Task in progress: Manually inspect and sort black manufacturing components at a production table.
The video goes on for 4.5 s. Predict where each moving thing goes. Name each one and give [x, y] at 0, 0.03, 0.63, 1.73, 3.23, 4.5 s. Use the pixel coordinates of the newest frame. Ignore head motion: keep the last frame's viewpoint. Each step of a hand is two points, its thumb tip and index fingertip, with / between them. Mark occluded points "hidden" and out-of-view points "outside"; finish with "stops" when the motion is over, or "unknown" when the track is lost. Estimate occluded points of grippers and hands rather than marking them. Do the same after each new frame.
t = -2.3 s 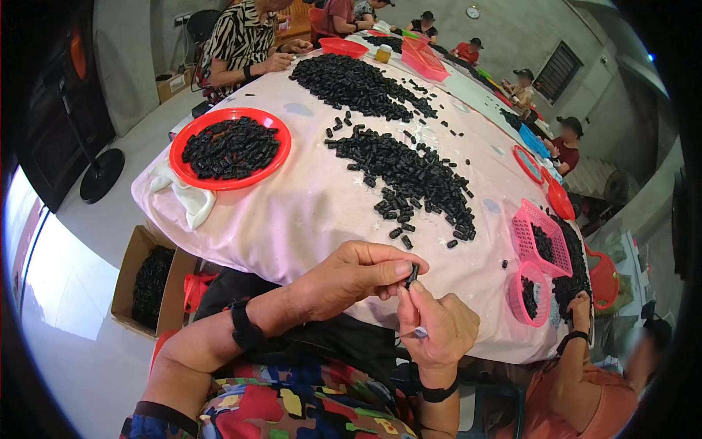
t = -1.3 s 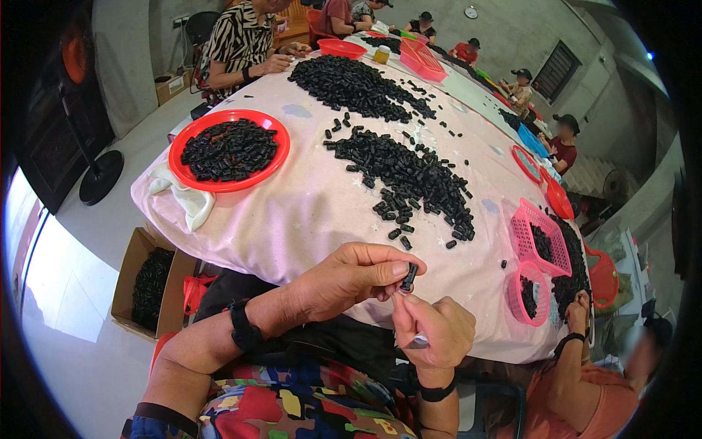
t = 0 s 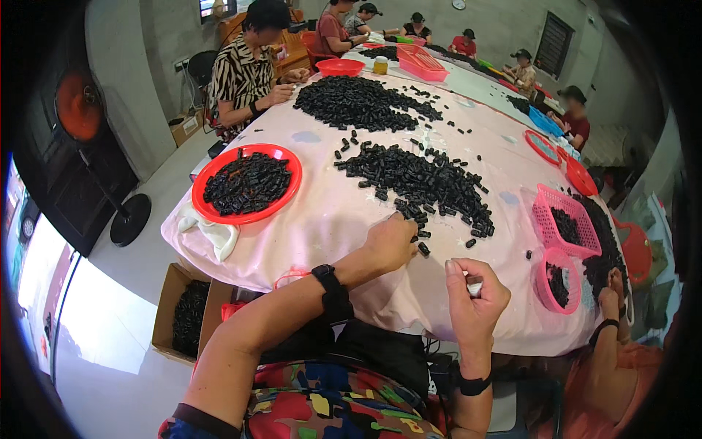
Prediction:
small white-handled knife: [473, 286] [473, 287] [452, 293] [451, 306] [443, 301] [455, 307]
small black cylindrical component: hidden hidden [409, 265] [417, 280] [421, 290] [414, 286]
left hand: [414, 247]/[413, 236] [414, 245]/[412, 234] [402, 260]/[420, 264] [412, 274]/[432, 272] [417, 285]/[432, 284] [408, 281]/[426, 279]
right hand: [454, 266]/[458, 264] [453, 266]/[457, 263] [426, 280]/[434, 258] [403, 303]/[435, 297] [399, 303]/[438, 298] [413, 300]/[437, 286]

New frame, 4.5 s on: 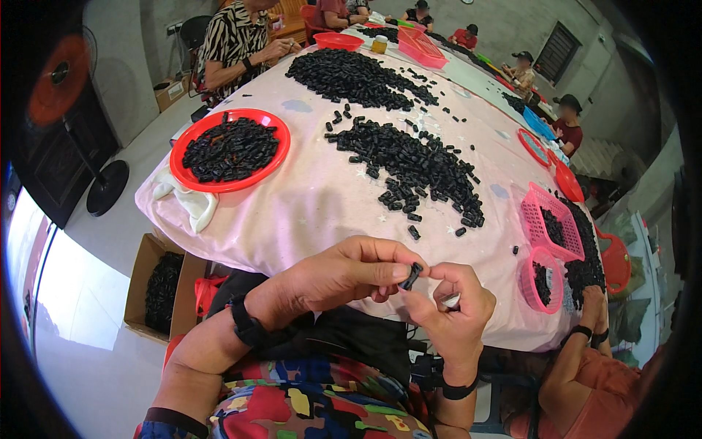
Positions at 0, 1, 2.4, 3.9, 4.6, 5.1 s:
small white-handled knife: [450, 301] [447, 308] [437, 298] [435, 288] stops
right hand: [405, 291]/[431, 276] [411, 287]/[430, 275] [392, 291]/[425, 282] stops

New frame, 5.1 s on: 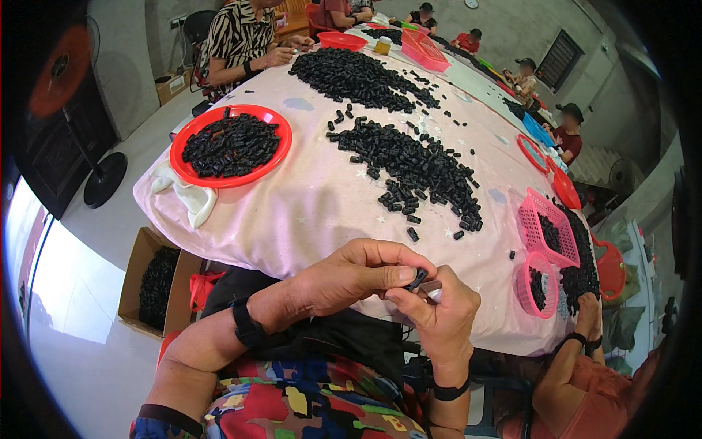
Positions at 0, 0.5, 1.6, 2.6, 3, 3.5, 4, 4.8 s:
small white-handled knife: [433, 292] [432, 291] [449, 299] [459, 299] [455, 300] [436, 295] [433, 289] [443, 279]
left hand: [412, 275]/[429, 272] [410, 276]/[427, 272] [406, 266]/[419, 260] [409, 275]/[423, 271] [405, 276]/[422, 277] [409, 267]/[421, 271] [407, 272]/[420, 272] [402, 263]/[418, 265]
right hand: [387, 293]/[421, 285] [387, 293]/[422, 288] [416, 284]/[428, 263] [426, 285]/[428, 269] [424, 285]/[425, 270] [389, 291]/[423, 285] [389, 288]/[427, 283] [420, 266]/[430, 275]

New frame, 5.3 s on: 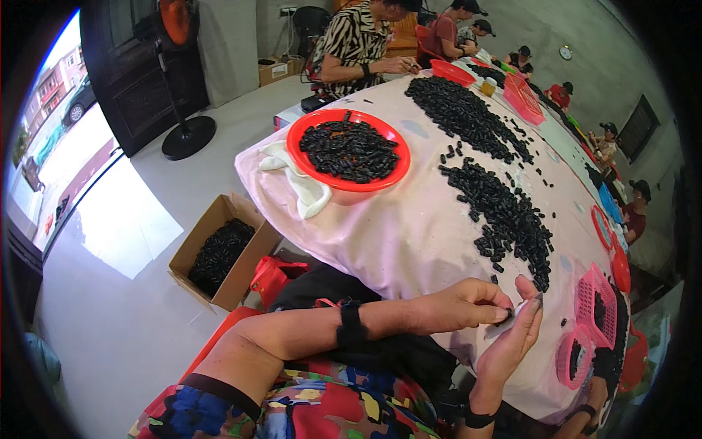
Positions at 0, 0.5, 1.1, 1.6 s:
small white-handled knife: [507, 322] [508, 282] [500, 277] [500, 272]
small black cylindrical component: [506, 315] [511, 288] [505, 281] [504, 277]
left hand: [505, 313]/[510, 312] [509, 291]/[515, 289] [504, 280]/[510, 280] [502, 276]/[509, 279]
right hand: [538, 302]/[521, 281] [592, 356]/[610, 332] [581, 375]/[602, 336] [586, 392]/[610, 345]

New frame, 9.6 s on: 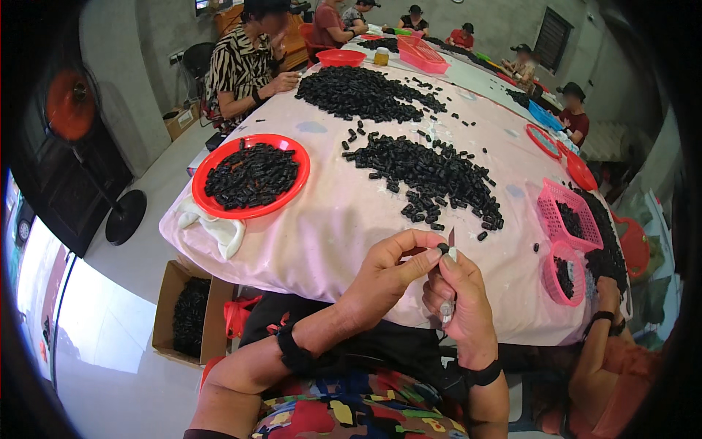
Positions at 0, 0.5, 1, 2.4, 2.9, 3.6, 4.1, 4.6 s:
small white-handled knife: [450, 274] [449, 267] [455, 273] [457, 293] [471, 293] [470, 295] stops
small black cylindrical component: [442, 249] [442, 242] [443, 256] [442, 268] [446, 269] [450, 281] stops
left hand: [434, 254]/[442, 247] [290, 70]/[281, 50] [233, 308]/[234, 248] [436, 260]/[456, 259] [438, 263]/[453, 266] [446, 274]/[459, 278] stops
right hand: [449, 256]/[437, 264] [467, 245]/[447, 252] [460, 259]/[445, 264] [459, 289]/[454, 278] [449, 287]/[456, 284] [428, 298]/[458, 294] stops

